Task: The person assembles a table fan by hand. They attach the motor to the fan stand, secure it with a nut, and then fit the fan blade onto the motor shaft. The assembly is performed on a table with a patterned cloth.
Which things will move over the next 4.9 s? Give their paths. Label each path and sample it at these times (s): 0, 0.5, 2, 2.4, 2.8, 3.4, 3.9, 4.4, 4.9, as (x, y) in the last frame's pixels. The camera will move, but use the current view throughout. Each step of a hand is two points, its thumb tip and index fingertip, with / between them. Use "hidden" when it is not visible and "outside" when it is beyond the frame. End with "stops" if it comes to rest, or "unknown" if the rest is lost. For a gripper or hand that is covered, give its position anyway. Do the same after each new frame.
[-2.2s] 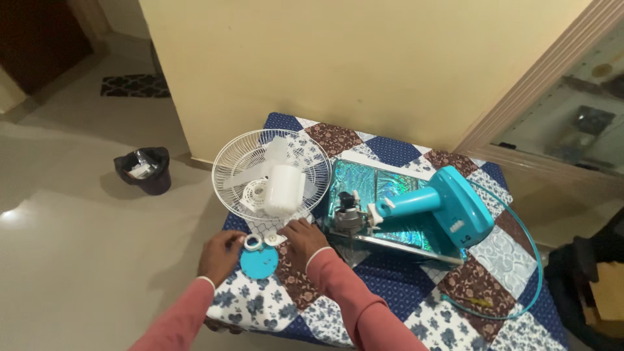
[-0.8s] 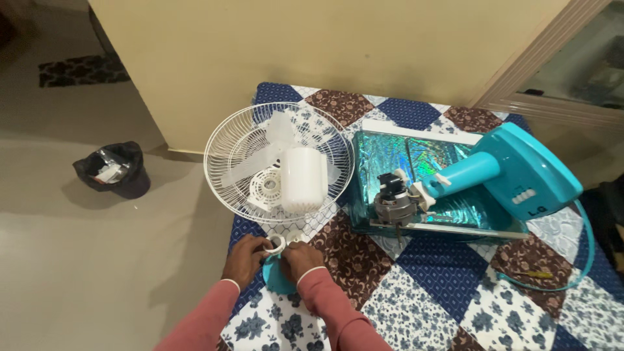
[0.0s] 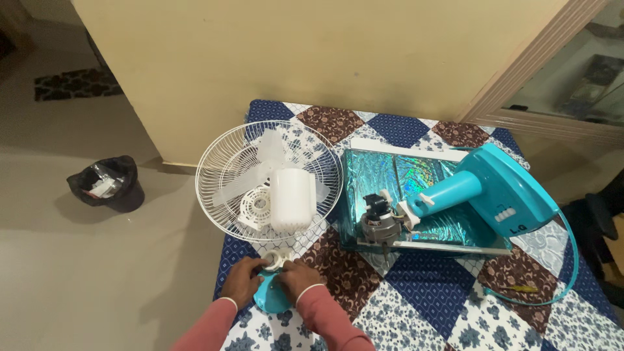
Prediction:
teal fan stand with motor: (466, 189) (466, 189) (446, 192) (453, 192) (454, 191) (447, 191) (443, 190) stops
white plastic ring nut: (271, 260) (271, 260) (254, 261) stops
left hand: (261, 282)/(266, 265) (263, 279)/(268, 265) (379, 220)/(370, 226) (411, 220)/(403, 237) (427, 209)/(416, 231) (421, 188)/(418, 199) (400, 178)/(394, 199) (397, 178)/(387, 186) (399, 176)/(388, 184)
right hand: (283, 284)/(277, 281) (287, 282)/(282, 276) (388, 232)/(391, 225) (419, 238)/(420, 227) (432, 227)/(426, 218) (431, 200)/(427, 192) (418, 200)/(418, 192) (409, 200)/(406, 200) (411, 203)/(404, 207)

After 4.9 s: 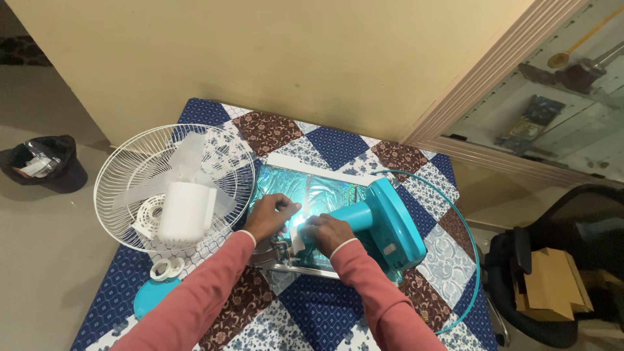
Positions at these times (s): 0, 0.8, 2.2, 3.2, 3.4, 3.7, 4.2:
teal fan stand with motor: (355, 217) (354, 216) (361, 223) (368, 232) stops
left hand: (299, 206)/(292, 211) (301, 208)/(294, 211) (241, 205)/(246, 213) (237, 205)/(242, 210) stops
right hand: (314, 233)/(305, 236) (319, 233)/(303, 231) (322, 250)/(305, 240) (326, 253)/(316, 223) (323, 254)/(313, 222) (314, 253)/(315, 225) (314, 244)/(316, 229)

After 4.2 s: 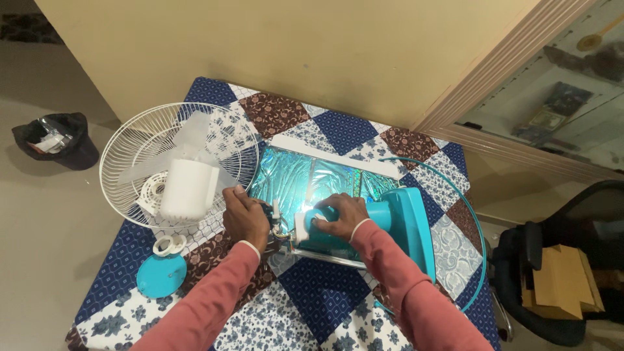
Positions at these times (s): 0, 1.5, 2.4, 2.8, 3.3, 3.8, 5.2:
teal fan stand with motor: (371, 216) (372, 217) (370, 215) (372, 216) (365, 213) (364, 216) (356, 219)
left hand: (239, 186)/(244, 192) (242, 178)/(246, 185) (243, 175)/(247, 182) (245, 174)/(249, 182) (239, 175)/(243, 182) (248, 177)/(257, 185) (265, 168)/(268, 178)
right hand: (315, 226)/(318, 211) (316, 225)/(311, 220) (315, 216)/(316, 202) (314, 219)/(314, 205) (311, 218)/(309, 187) (273, 189)/(268, 179) (290, 184)/(295, 183)

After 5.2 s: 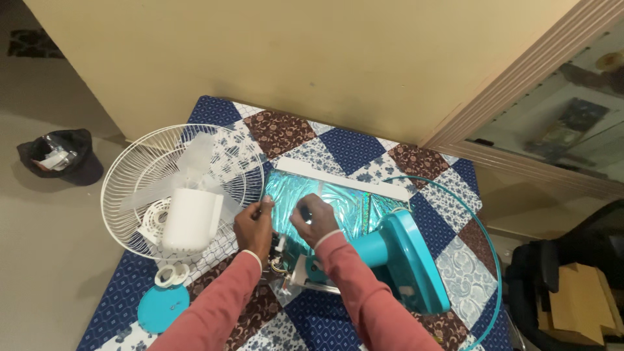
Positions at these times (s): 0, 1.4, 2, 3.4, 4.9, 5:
teal fan stand with motor: (367, 251) (367, 242) (361, 226) (362, 224) (384, 224) (385, 225)
left hand: (270, 197)/(273, 206) (300, 267)/(309, 246) (307, 253)/(305, 232) (307, 239)/(301, 227) (328, 245)/(332, 229) (326, 249)/(330, 230)
right hand: (296, 213)/(301, 212) (335, 250)/(333, 233) (320, 256)/(322, 256) (317, 248)/(321, 244) (355, 244)/(357, 240) (356, 244)/(357, 240)

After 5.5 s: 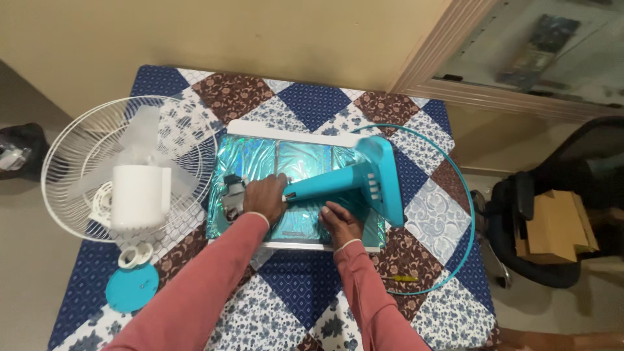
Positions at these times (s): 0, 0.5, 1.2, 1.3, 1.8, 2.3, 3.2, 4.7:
teal fan stand with motor: (341, 180) (346, 178) (334, 153) stops
left hand: (286, 205)/(283, 184) (305, 218)/(292, 203) (295, 181)/(288, 196) (295, 183)/(287, 198) (290, 181)/(281, 196) stops
right hand: (325, 212)/(328, 205) (321, 213)/(324, 205) (300, 202)/(305, 195) (300, 201)/(305, 194) (292, 195)/(295, 187) (293, 193)/(293, 185) (295, 192)/(290, 180) (291, 193)/(292, 187)

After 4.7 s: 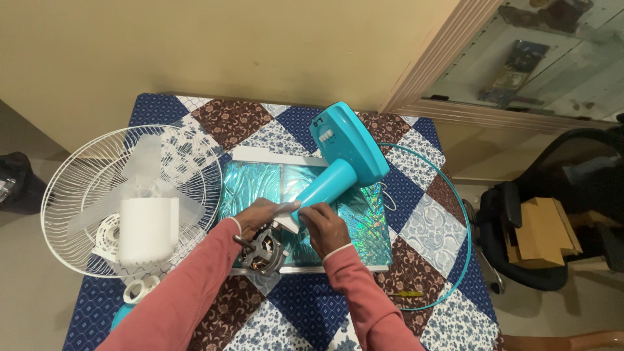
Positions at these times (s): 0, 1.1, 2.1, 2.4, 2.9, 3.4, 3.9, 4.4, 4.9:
teal fan stand with motor: (337, 178) (337, 180) (336, 179) (336, 178) (339, 186) (347, 196) (347, 202) stops
left hand: (296, 205)/(289, 219) (296, 205)/(287, 220) (295, 206)/(282, 221) (295, 204)/(285, 219) (300, 213)/(284, 216) (301, 216)/(287, 205) (302, 230)/(288, 211) (296, 237)/(295, 215) (290, 230)/(289, 212)
right hand: (302, 218)/(302, 212) (296, 228)/(308, 219) (296, 229)/(305, 219) (295, 229)/(302, 215) (332, 190)/(340, 195) (338, 188)/(332, 196) (344, 200)/(334, 199) (346, 200)/(337, 196) (343, 200)/(341, 200)

